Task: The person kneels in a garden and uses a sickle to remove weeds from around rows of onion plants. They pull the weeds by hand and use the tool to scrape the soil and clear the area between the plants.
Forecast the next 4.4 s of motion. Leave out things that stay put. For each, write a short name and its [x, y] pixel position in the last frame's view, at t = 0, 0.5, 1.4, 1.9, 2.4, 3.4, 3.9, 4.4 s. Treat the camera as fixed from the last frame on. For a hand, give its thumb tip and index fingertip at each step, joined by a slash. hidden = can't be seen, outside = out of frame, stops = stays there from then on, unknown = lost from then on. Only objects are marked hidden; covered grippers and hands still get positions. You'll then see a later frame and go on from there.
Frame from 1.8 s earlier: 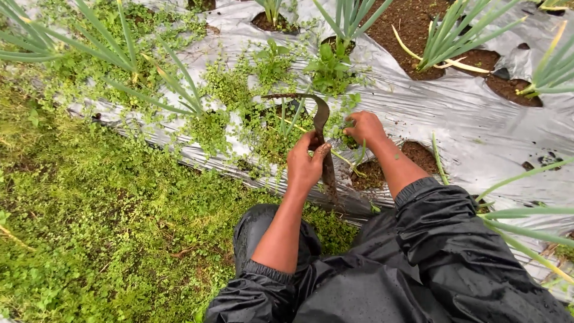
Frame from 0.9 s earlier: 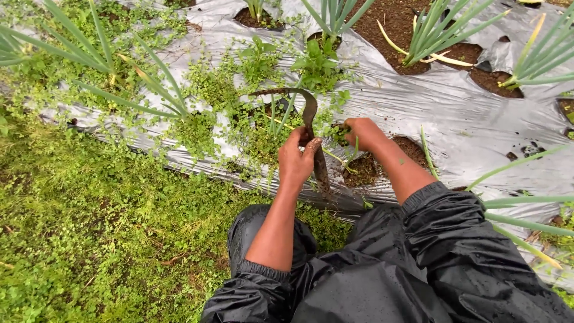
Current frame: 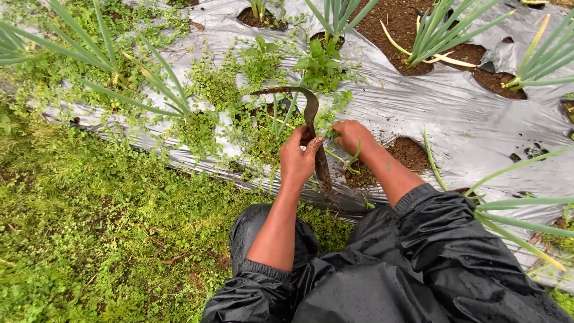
small leafy weed with soil-covered roots: [333, 133] [333, 133] [333, 133] [333, 133] [343, 134] [354, 126] [349, 128] [348, 130]
right hand: [335, 140]/[335, 136] [341, 134]/[339, 134] [345, 146]/[349, 140] [347, 139]/[350, 143] [346, 139]/[349, 145] [362, 123]/[362, 124] [356, 136]/[359, 125] [355, 136]/[351, 136]

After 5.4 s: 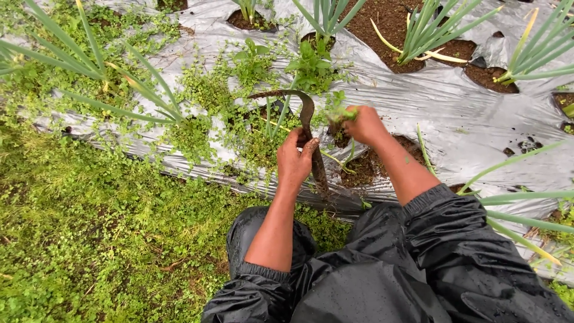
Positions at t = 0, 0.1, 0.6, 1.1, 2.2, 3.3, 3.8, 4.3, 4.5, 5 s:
curved sickle with wooden handle: [306, 123] [306, 123] [307, 123] [307, 123] [305, 123] [69, 276] [168, 212] [229, 158] [218, 167] [241, 194]
small leafy weed with soil-covered roots: [338, 118] [338, 127] [332, 132] [341, 127] [338, 117] [223, 234] hidden hidden hidden hidden
left hand: [317, 137]/[305, 129] [317, 137]/[305, 129] [318, 137]/[304, 128] [318, 138]/[305, 129] [316, 139]/[304, 130] [112, 269]/[77, 277] [199, 213]/[172, 209] [239, 174]/[220, 164] [226, 179]/[212, 168] [259, 201]/[241, 194]
right hand: [346, 128]/[342, 125] [346, 137]/[342, 131] [339, 140]/[339, 129] [352, 135]/[345, 129] [348, 131]/[347, 128] [235, 244]/[234, 227] [286, 231]/[266, 221] [291, 230]/[272, 204] [277, 224]/[271, 200] [283, 247]/[271, 210]

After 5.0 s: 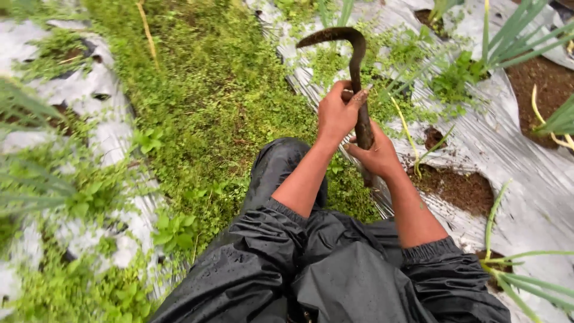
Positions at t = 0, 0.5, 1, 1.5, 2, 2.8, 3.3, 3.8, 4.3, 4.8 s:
curved sickle with wooden handle: [357, 85] [334, 84] [315, 82] [321, 112] [308, 107] [308, 112] [304, 112] [313, 114] [320, 121] [322, 124]
left hand: [368, 92]/[356, 86] [344, 92]/[334, 87] [347, 79]/[347, 72] [341, 125]/[348, 125] [353, 121]/[360, 126] [357, 123]/[364, 122] [358, 121]/[365, 118] [356, 117]/[362, 119] [356, 119]/[363, 119] [281, 78]/[281, 70]
right hand: [347, 147]/[359, 119] [323, 136]/[331, 130] [319, 102]/[318, 98] [313, 134]/[328, 136] [308, 126]/[314, 129] [308, 127]/[320, 127] [302, 120]/[310, 128] [314, 130]/[325, 127] [322, 139]/[331, 142] [318, 146]/[332, 143]

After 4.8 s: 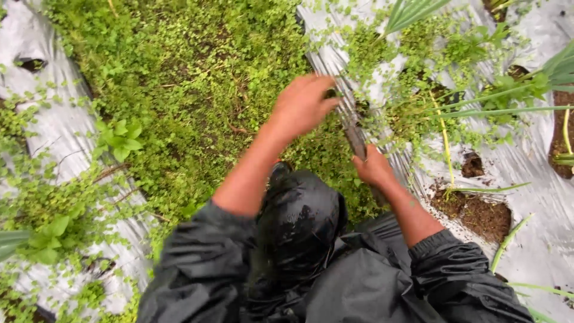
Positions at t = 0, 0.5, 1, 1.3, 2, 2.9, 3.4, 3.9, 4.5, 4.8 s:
curved sickle with wooden handle: [352, 132] [357, 125] [349, 128] [347, 125] [348, 129] [353, 128] [342, 145] [342, 136] [332, 102] [321, 116]
tangled clump of grassy weeds: hidden hidden hidden hidden [322, 136] [322, 136] [321, 129] [317, 130] [307, 123] [305, 123]
left hand: [340, 102]/[337, 84] [335, 122]/[317, 101] [323, 136]/[310, 120] [314, 136]/[308, 130] [314, 129]/[312, 131] [341, 124]/[318, 113] [317, 128]/[318, 126] [306, 131]/[306, 136] [298, 118]/[296, 96] [298, 122]/[292, 95]
right hand: [347, 160]/[360, 155] [355, 151]/[365, 136] [345, 154]/[352, 145] [347, 150]/[353, 139] [344, 153]/[355, 137] [348, 157]/[361, 142] [340, 171]/[350, 154] [337, 163]/[350, 146] [331, 128]/[342, 111] [322, 138]/[330, 123]

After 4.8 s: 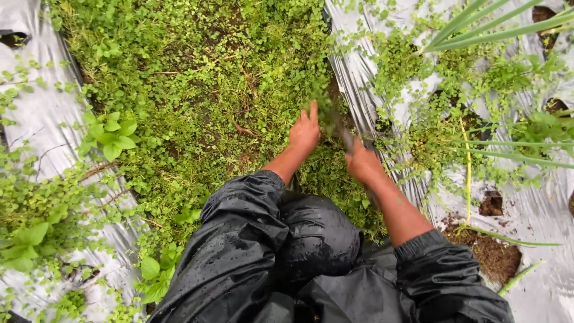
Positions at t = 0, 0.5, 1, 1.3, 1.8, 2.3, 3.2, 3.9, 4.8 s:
curved sickle with wooden handle: [344, 135] [360, 102] [354, 145] [358, 134] [363, 122] [351, 141] [354, 143] [353, 165] [351, 117]
tangled clump of grassy weeds: [323, 135] [325, 138] [329, 139] [329, 139] [328, 140] [328, 140] [327, 147] [326, 150] [324, 154]
left hand: [315, 133]/[313, 102] [315, 142]/[314, 113] [318, 145]/[319, 118] [317, 140]/[317, 123] [316, 142]/[317, 125] [317, 141]/[317, 127] [315, 145]/[315, 143] [315, 151]/[317, 148] [313, 154]/[314, 148]
right hand: [343, 160]/[353, 143] [355, 132]/[370, 113] [352, 171]/[364, 152] [356, 162]/[368, 142] [356, 149]/[370, 129] [349, 169]/[360, 153] [348, 170]/[360, 152] [351, 193]/[361, 176] [345, 142]/[358, 124]

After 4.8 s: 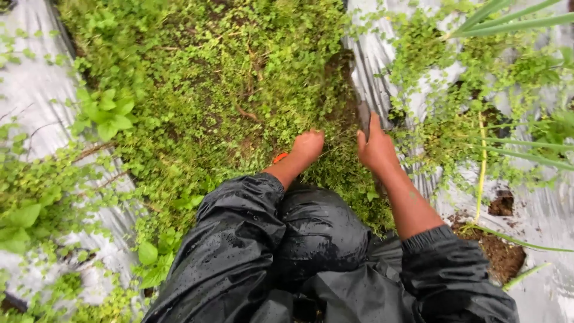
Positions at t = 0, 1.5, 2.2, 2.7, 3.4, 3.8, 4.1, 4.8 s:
curved sickle with wooden handle: [362, 107] [353, 133] [367, 140] [360, 170] [396, 166] [413, 174] [414, 178] [403, 166]
tangled clump of grassy weeds: [330, 144] [326, 146] [333, 144] [336, 148] [333, 120] [335, 104] [335, 111] hidden
left hand: [318, 142]/[320, 137] [311, 146]/[314, 139] [319, 147]/[322, 133] [326, 145]/[325, 137] [318, 115]/[318, 119] [319, 101]/[320, 93] [317, 98]/[317, 99] [357, 138]/[352, 114]
right hand: [354, 133]/[369, 114] [350, 160]/[358, 144] [366, 170]/[374, 151] [354, 197]/[367, 181] [385, 196]/[401, 177] [397, 203]/[415, 183] [397, 208]/[415, 188] [392, 195]/[409, 178]

